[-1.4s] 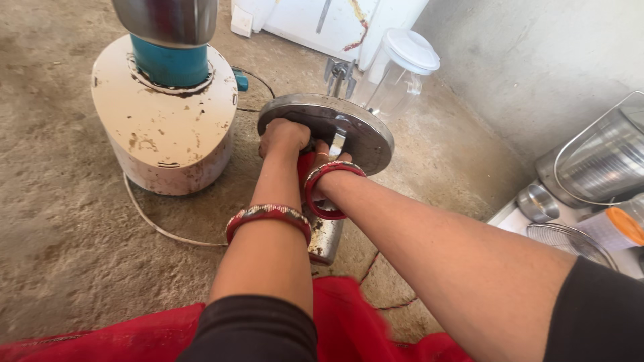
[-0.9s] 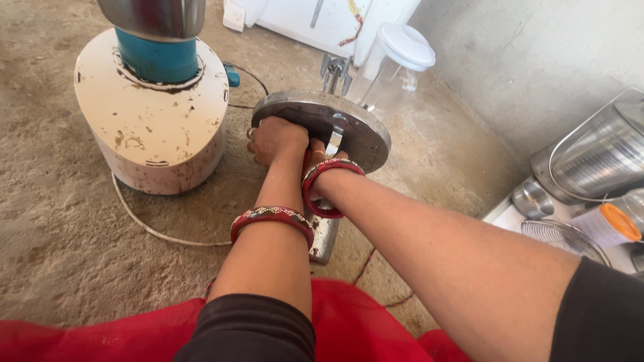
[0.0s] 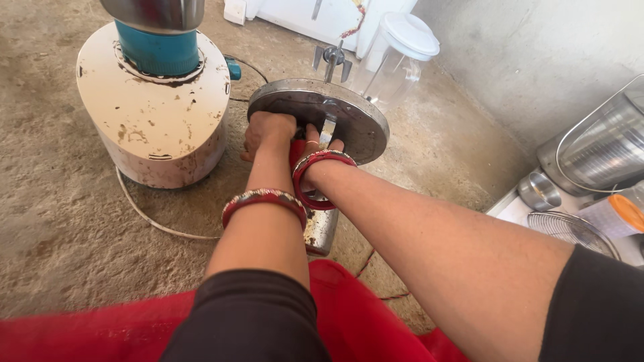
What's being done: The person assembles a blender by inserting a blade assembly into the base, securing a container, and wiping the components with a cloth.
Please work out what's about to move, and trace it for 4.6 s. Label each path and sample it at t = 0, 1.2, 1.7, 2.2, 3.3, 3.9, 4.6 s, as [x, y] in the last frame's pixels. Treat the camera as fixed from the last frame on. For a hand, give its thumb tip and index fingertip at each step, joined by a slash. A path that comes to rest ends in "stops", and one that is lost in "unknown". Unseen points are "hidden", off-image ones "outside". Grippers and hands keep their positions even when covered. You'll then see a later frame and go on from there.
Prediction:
leopard-print cloth: hidden hidden hidden hidden [273, 119] [299, 73] [323, 109]
steel and red churner motor with disc and blades: [312, 155] [316, 156] [317, 152] [318, 150] [318, 153] [326, 157] [327, 158]
left hand: [288, 122]/[272, 125] [296, 122]/[278, 124] [300, 120]/[280, 122] [299, 118]/[280, 122] [279, 114]/[255, 119] [310, 86]/[292, 58] [324, 82]/[311, 67]
right hand: [274, 185]/[313, 122] [275, 190]/[315, 119] [273, 191]/[311, 117] [271, 190]/[311, 116] [286, 179]/[318, 124] [278, 173]/[307, 129] [300, 192]/[313, 163]

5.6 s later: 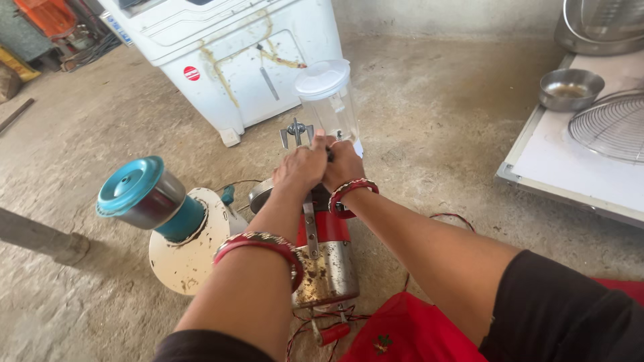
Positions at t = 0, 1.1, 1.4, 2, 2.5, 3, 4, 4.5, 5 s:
leopard-print cloth: [329, 156] [364, 167] [348, 154] [343, 165] [381, 171] [366, 190] [324, 220] [315, 226] [315, 227]
left hand: [317, 130]/[309, 154] [329, 165]/[319, 159] [328, 156]/[318, 163] [326, 154]/[320, 168] [323, 153]/[316, 167] stops
right hand: [313, 154]/[320, 146] [365, 176]/[372, 161] [343, 142]/[344, 149] [332, 148]/[329, 159] [364, 175]/[372, 181] [340, 195]/[349, 194] [308, 203]/[311, 204] [314, 186]/[325, 199] [316, 190]/[324, 205]

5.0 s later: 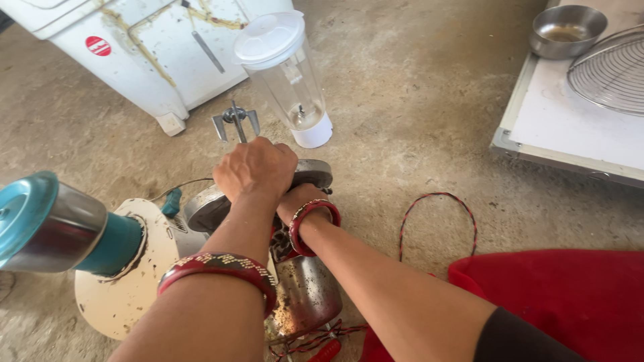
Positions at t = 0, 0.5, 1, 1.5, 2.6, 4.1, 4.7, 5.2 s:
leopard-print cloth: [282, 239] [272, 245] [254, 239] [236, 246] [271, 272] [295, 294] [276, 291] [331, 265]
steel and red churner motor with disc and blades: [284, 233] [273, 243] [243, 268] [175, 307] [197, 307] [205, 267] [184, 292] [193, 289]
left hand: [274, 148]/[268, 166] [250, 155]/[247, 172] [226, 196]/[191, 162] [150, 216]/[200, 204] [227, 314]/[218, 321] [241, 314]/[267, 309] [220, 332]/[230, 317] [263, 300]/[232, 282]
right hand: [277, 194]/[290, 209] [247, 220]/[283, 219] [247, 287]/[238, 258] [196, 199]/[201, 181] [243, 299]/[277, 261] [300, 327]/[304, 307] [264, 315]/[279, 276] [312, 282]/[316, 269]

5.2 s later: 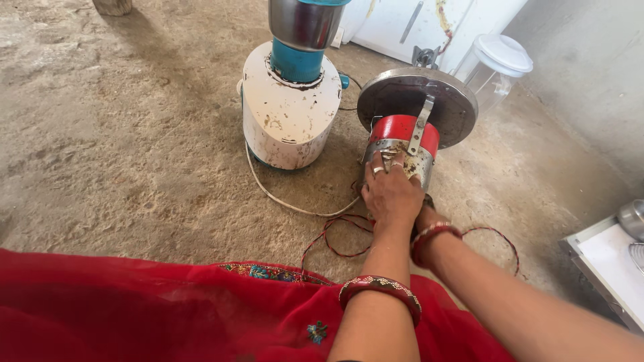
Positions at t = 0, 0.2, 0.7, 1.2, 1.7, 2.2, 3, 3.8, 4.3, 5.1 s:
leopard-print cloth: [427, 204] [425, 210] [422, 208] [431, 199] [418, 156] [407, 149] [412, 110] [432, 119] [406, 155] [421, 142]
steel and red churner motor with disc and blades: [404, 135] [407, 132] [408, 130] [413, 129] [405, 131] [410, 128] [430, 134] [457, 125] [431, 136] [433, 135]
left hand: [415, 179]/[399, 155] [412, 188]/[396, 151] [415, 183]/[391, 148] [409, 168]/[393, 146] [403, 142]/[389, 134] [391, 140]/[375, 139] [420, 114]/[396, 96] [420, 125]/[439, 108] [398, 159]/[412, 147] [417, 148]/[428, 139]
right hand: [409, 202]/[406, 200] [408, 211]/[402, 211] [411, 196]/[404, 201] [431, 184]/[428, 189] [412, 182]/[406, 167] [412, 172]/[406, 150] [430, 145]/[422, 119] [406, 195]/[442, 136] [392, 167]/[433, 139] [387, 166]/[429, 137]

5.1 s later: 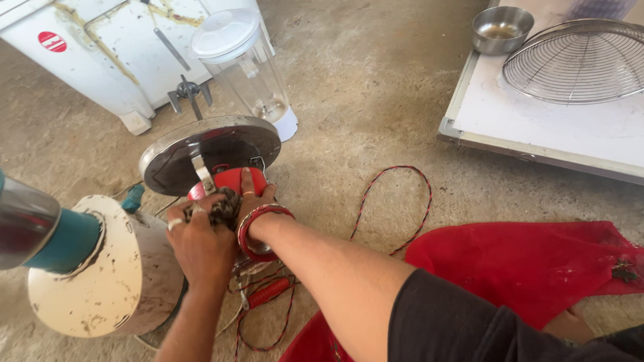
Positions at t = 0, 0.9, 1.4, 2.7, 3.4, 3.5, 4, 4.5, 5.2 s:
leopard-print cloth: [218, 209] [202, 192] [216, 170] [156, 195] [180, 220] [161, 211] [154, 197] [153, 187] hidden
steel and red churner motor with disc and blades: [227, 186] [230, 181] [230, 175] [195, 184] [187, 202] [183, 204] [197, 205] [203, 191] outside
left hand: [221, 218]/[223, 198] [196, 211]/[190, 187] [209, 180]/[212, 157] [159, 178]/[160, 187] [182, 227]/[178, 230] [166, 220]/[169, 222] [164, 189]/[155, 191] [157, 192]/[147, 185] unknown
right hand: [226, 246]/[246, 169] [218, 230]/[248, 167] [211, 233]/[247, 169] [195, 206]/[242, 190] [187, 262]/[237, 217] [185, 261]/[233, 217] [193, 251]/[230, 215] [217, 249]/[242, 222] unknown

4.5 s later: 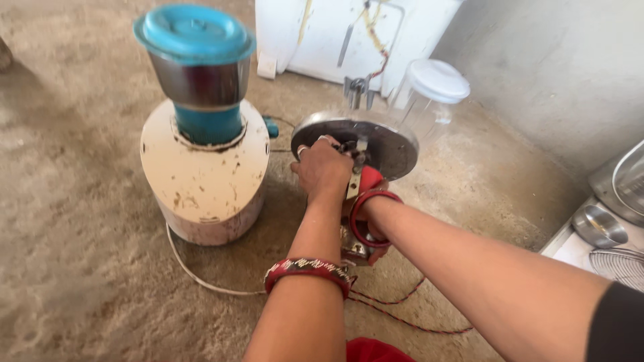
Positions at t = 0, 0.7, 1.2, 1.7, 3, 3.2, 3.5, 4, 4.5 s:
leopard-print cloth: [344, 150] outside outside hidden outside outside hidden hidden hidden
steel and red churner motor with disc and blades: [358, 177] [517, 209] [517, 209] hidden hidden hidden hidden hidden hidden
left hand: [348, 156]/[337, 144] outside unknown
right hand: [340, 227]/[356, 219] outside unknown

